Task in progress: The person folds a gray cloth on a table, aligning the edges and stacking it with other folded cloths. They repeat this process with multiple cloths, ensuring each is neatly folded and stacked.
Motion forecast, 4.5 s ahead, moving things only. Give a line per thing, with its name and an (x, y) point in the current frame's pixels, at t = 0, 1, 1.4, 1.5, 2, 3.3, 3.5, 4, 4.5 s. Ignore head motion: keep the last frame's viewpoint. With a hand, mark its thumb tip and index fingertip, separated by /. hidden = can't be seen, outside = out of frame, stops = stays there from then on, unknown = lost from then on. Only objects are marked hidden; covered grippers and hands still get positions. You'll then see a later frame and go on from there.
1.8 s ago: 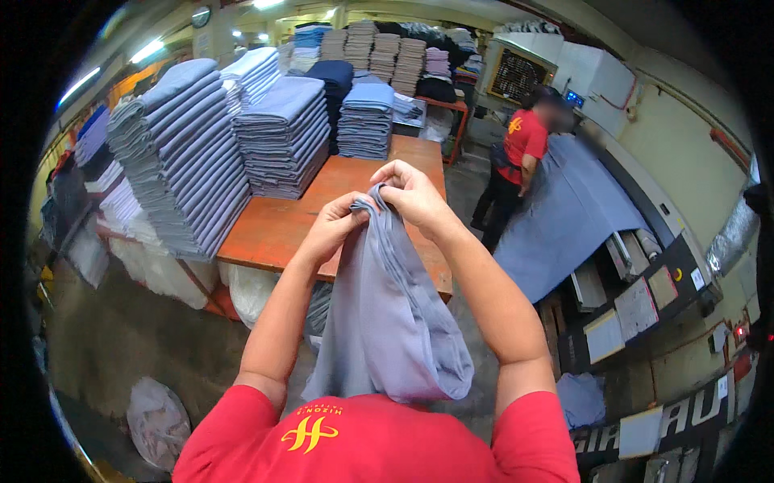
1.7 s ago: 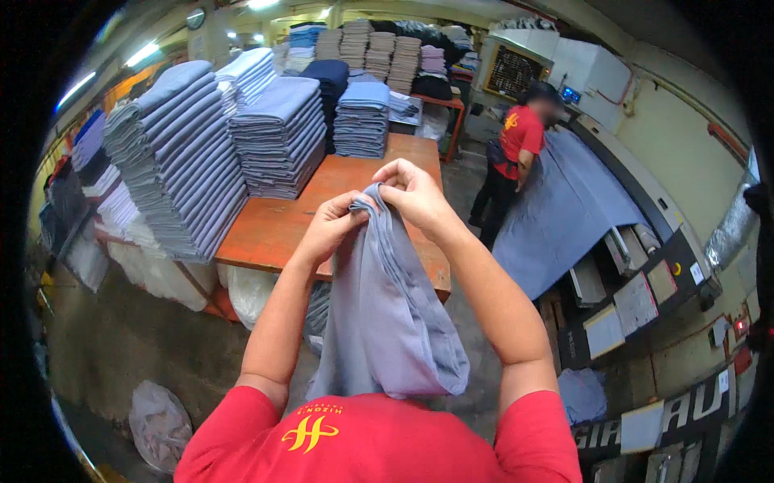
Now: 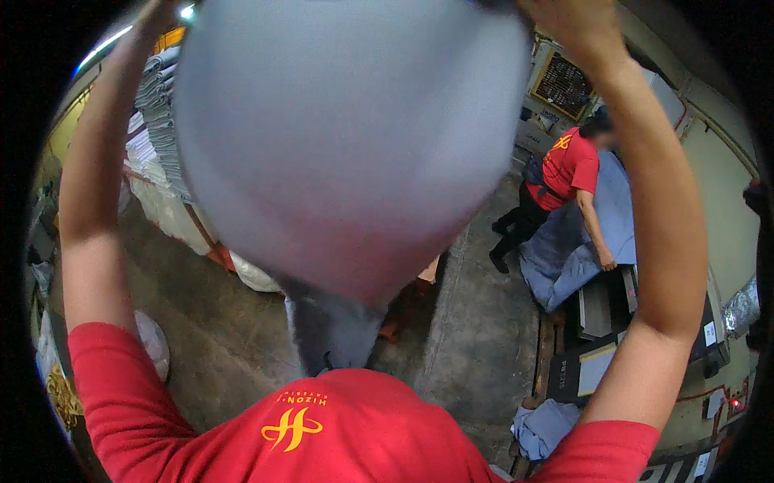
gray cloth: (351, 157) (405, 145) (392, 189) (392, 195) (389, 205) (394, 213) (391, 211) (383, 230) (375, 239)
right hand: outside (479, 70)/(480, 65) (437, 159)/(446, 142) (418, 197)/(426, 182) (419, 263)/(429, 259) (435, 254)/(438, 259) (437, 247)/(436, 252) (428, 280)/(429, 283) (434, 280)/(433, 282)

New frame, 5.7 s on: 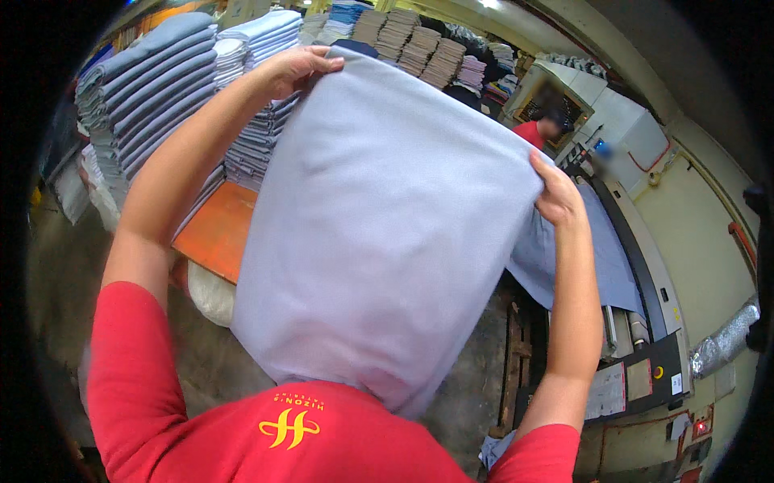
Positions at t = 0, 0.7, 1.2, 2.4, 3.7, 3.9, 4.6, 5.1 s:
gray cloth: (381, 235) (352, 202) (344, 249) (357, 194) (348, 263) (341, 274) (349, 261) (344, 262)
left hand: (350, 55)/(348, 56) (245, 213)/(246, 208) (270, 270)/(269, 268) (255, 231)/(266, 224) (285, 261)/(281, 260) (280, 254)/(280, 256) (301, 242)/(296, 245) (299, 239)/(290, 233)
right hand: (535, 142)/(520, 144) (431, 234)/(425, 242) (401, 310)/(399, 307) (436, 248)/(433, 245) (397, 301)/(401, 305) (396, 279)/(398, 285) (401, 285)/(410, 288) (392, 275)/(406, 275)

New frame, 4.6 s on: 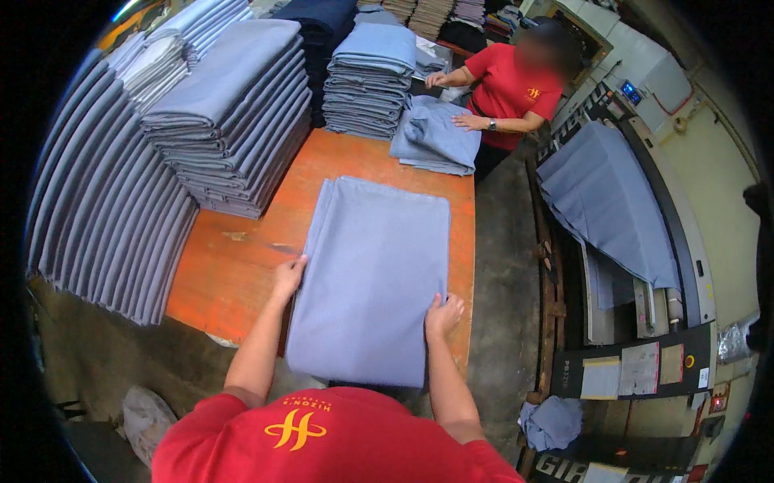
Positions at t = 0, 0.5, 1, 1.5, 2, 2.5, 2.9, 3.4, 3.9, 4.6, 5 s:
gray cloth: (373, 278) (369, 280) (396, 236) (385, 248) (388, 307) (387, 302) (389, 308) (394, 314) (388, 312) (228, 204) (188, 33)
left hand: (310, 266)/(305, 267) (306, 261)/(294, 255) (297, 113)/(308, 116) (281, 249)/(283, 243) (278, 323)/(281, 310) (313, 271)/(312, 262) (305, 292)/(296, 276) (305, 305)/(289, 281) (328, 286)/(309, 288) (197, 236)/(197, 214) (156, 87)/(150, 94)
right hand: (438, 296)/(448, 297) (426, 285)/(442, 281) (520, 178)/(511, 172) (456, 294)/(452, 294) (452, 370)/(451, 360) (450, 306)/(448, 301) (428, 334)/(437, 330) (436, 328)/(439, 338) (441, 334)/(454, 334) (372, 170)/(378, 123) outside

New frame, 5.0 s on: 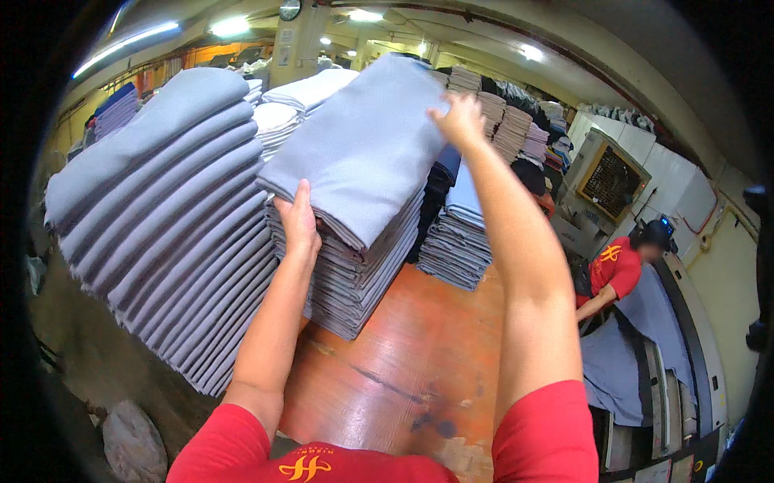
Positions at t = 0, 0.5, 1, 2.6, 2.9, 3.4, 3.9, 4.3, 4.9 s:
gray cloth: (357, 145) (347, 183) (352, 178) (306, 143) stops
gray cloth: (617, 362) (617, 362) (617, 362) (617, 362) (617, 362) (617, 362) (617, 362) (617, 362) (601, 392)
left hand: (304, 182)/(288, 180) (300, 199)/(278, 199) (308, 216)/(280, 197) (495, 418)/(487, 402) (504, 402)/(496, 390) (571, 435)/(568, 430) (591, 445)/(593, 440) (590, 434)/(593, 426) (582, 435)/(581, 432)
right hand: (429, 115)/(446, 98) (403, 167)/(405, 186) (417, 183)/(410, 196) outside outside outside outside outside outside

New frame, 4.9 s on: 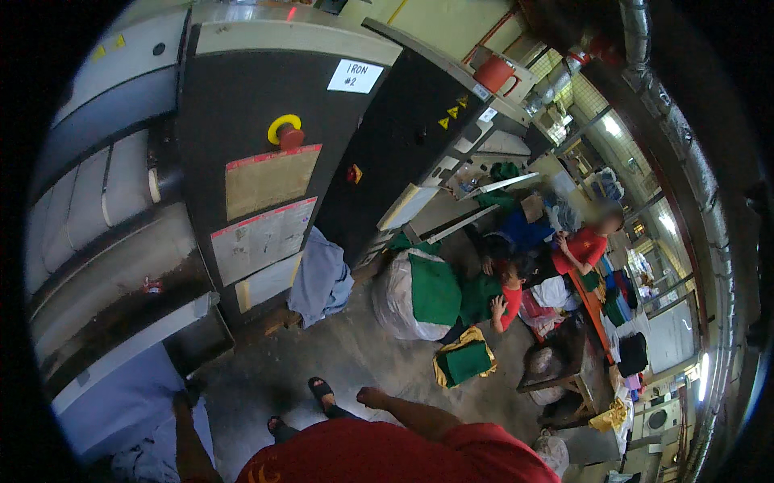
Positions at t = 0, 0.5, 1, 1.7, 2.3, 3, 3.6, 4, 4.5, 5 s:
gray cloth: (127, 411) (125, 424) (168, 426) (188, 476) (268, 462) (359, 415) (337, 454) (442, 463) outside (424, 461)
left hand: (191, 394)/(185, 393) (203, 441)/(199, 434) (194, 436)/(201, 425) (329, 463)/(310, 464) (405, 472)/(390, 465) (497, 424)/(480, 418) (417, 476)/(412, 462) (510, 457)/(501, 448) (547, 440)/(541, 428) (437, 481)/(421, 465)
right hand: (360, 403)/(359, 400) (333, 394)/(330, 382) (254, 411)/(236, 382) outside (430, 460)/(401, 442) (457, 411)/(448, 407) (508, 450)/(499, 451) (523, 423)/(513, 426) (507, 447)/(494, 447) (524, 431)/(509, 433)

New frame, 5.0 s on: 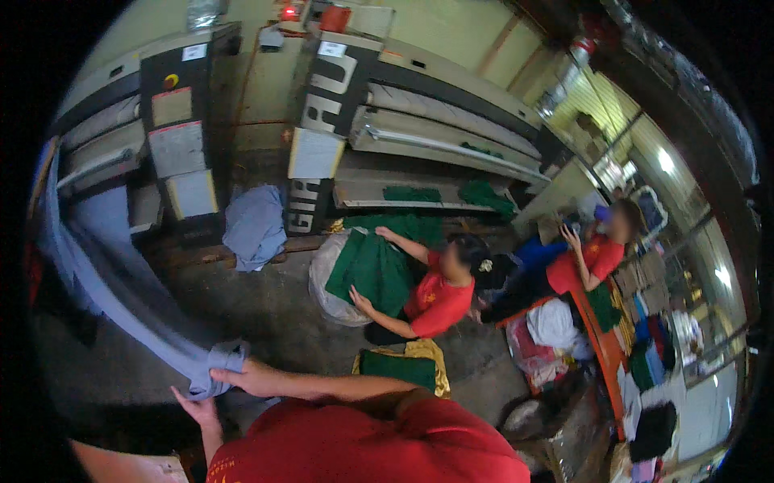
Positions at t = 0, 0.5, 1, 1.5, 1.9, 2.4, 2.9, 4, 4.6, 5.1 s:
gray cloth: (127, 296) (169, 317) (208, 327) (137, 278) (141, 281) (127, 258) (154, 248) (260, 280) (223, 270) (148, 289)
left hand: (168, 391)/(181, 378) (130, 378)/(120, 367) (224, 409)/(232, 396) (257, 324)/(248, 287) (260, 282)/(262, 265) (228, 275)/(233, 267) (255, 277)/(258, 274) (153, 275)/(155, 268) (198, 261)/(201, 256) (191, 306)/(191, 301)
right hand: (213, 376)/(205, 366) (272, 300)/(271, 298) (270, 295)/(244, 307) (280, 316)/(282, 317) (290, 294)/(304, 290) (285, 265)/(278, 236) (329, 283)/(328, 261) (489, 277)/(480, 273) (281, 304)/(280, 299) (241, 322)/(229, 311)

